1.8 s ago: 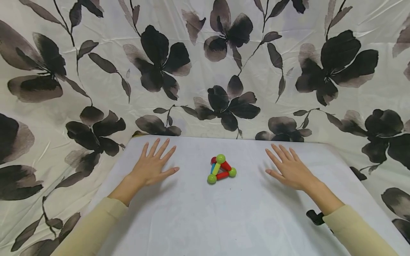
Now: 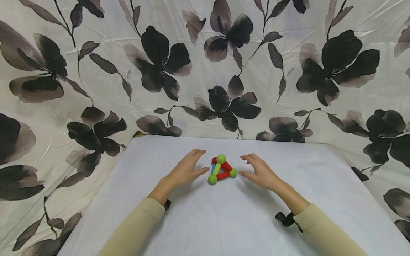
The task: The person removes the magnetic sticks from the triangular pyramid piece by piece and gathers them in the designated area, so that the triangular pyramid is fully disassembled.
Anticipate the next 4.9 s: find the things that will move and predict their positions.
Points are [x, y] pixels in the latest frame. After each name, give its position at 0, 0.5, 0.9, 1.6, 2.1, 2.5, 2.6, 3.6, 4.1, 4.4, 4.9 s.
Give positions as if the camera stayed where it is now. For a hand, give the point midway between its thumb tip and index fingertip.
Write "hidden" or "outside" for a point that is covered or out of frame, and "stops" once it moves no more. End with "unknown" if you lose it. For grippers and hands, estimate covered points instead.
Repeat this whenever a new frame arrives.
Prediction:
green magnetic ball: [222, 159] [222, 159] [222, 159] [221, 159] [217, 156] [213, 156] [211, 156] [199, 162] [195, 165] [195, 166] [195, 170]
lime magnetic stick: [217, 169] [217, 169] [216, 170] [216, 170] [214, 168] [213, 168] [212, 168] [206, 171] [204, 172] [203, 173] [204, 176]
left hand: [202, 159] [212, 159] [216, 159] [217, 160] [212, 157] [209, 155] [208, 156] [195, 161] [192, 165] [191, 166] [191, 170]
right hand: [233, 164] [224, 165] [219, 166] [218, 166] [220, 165] [224, 165] [225, 166] [233, 167] [235, 169] stops

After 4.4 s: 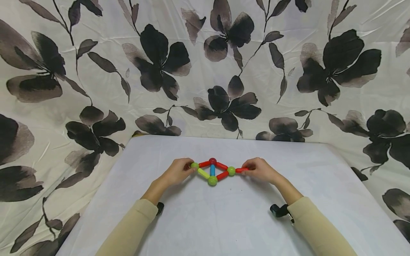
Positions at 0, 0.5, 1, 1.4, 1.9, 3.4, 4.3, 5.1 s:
right hand: [236, 171] [236, 172] [237, 172] [237, 173] [237, 174] [199, 168] stops

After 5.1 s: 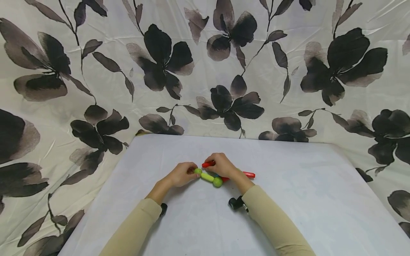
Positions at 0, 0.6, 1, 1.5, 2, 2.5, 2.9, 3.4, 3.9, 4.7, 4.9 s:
magnetic stick-and-ball pyramid: [220, 175] [219, 174] [219, 172] [222, 171] [225, 170] [228, 169] [229, 168] [229, 169] [222, 173] stops
green magnetic ball: [198, 171] [198, 172] [198, 172] [198, 172] [198, 171] [193, 168] [196, 166] [201, 155] [210, 148] stops
left hand: [193, 172] [193, 172] [193, 172] [193, 172] [193, 172] [188, 168] [191, 166] [196, 155] [204, 147] [200, 149] [198, 156]
right hand: [199, 166] [205, 164] [204, 171] [200, 175] [200, 178] [199, 179] [200, 179] [201, 178] [208, 175] [214, 167] [215, 163]

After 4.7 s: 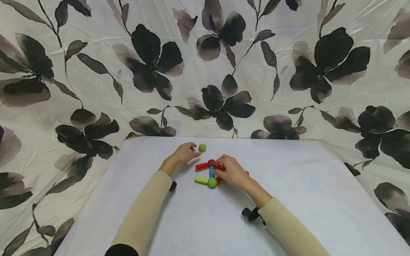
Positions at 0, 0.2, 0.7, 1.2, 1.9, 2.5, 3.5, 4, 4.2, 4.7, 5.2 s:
red magnetic stick: [202, 166] [202, 166] [202, 165] [202, 165] [199, 164] [184, 160] [168, 155] stops
left hand: [193, 150] [191, 157] [192, 167] [194, 166] [191, 165] [177, 161] [162, 156] [160, 156] [161, 155] [179, 166] [192, 177]
right hand: [208, 168] [208, 163] [204, 161] [204, 161] [203, 162] [204, 162] [204, 162] [205, 161] [208, 161] [213, 168] [207, 178]

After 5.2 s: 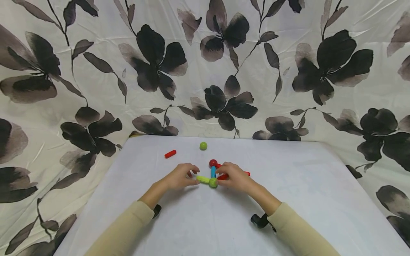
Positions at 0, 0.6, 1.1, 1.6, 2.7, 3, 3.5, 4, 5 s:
lime magnetic stick: [203, 179] [204, 180] [203, 181] [200, 177] [154, 167] stops
left hand: [193, 177] [196, 181] [196, 181] [193, 179] [148, 168] [147, 168] [147, 168] [146, 163] [200, 179]

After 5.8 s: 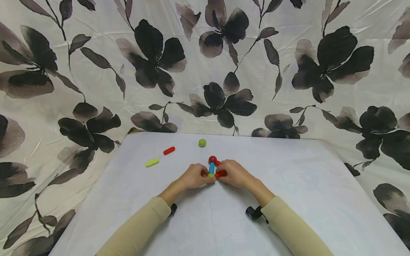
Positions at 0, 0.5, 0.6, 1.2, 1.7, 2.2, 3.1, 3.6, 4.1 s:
green magnetic ball: [211, 177] [210, 176] [211, 176] [206, 176] [205, 175] [206, 176] [205, 178] [197, 170] [194, 149]
left hand: [206, 178] [206, 178] [206, 177] [201, 176] [201, 177] [200, 177] [200, 179] [192, 171] [189, 148]
right hand: [211, 176] [211, 176] [212, 177] [212, 177] [210, 178] [204, 168] [202, 169] [202, 171] [204, 171]

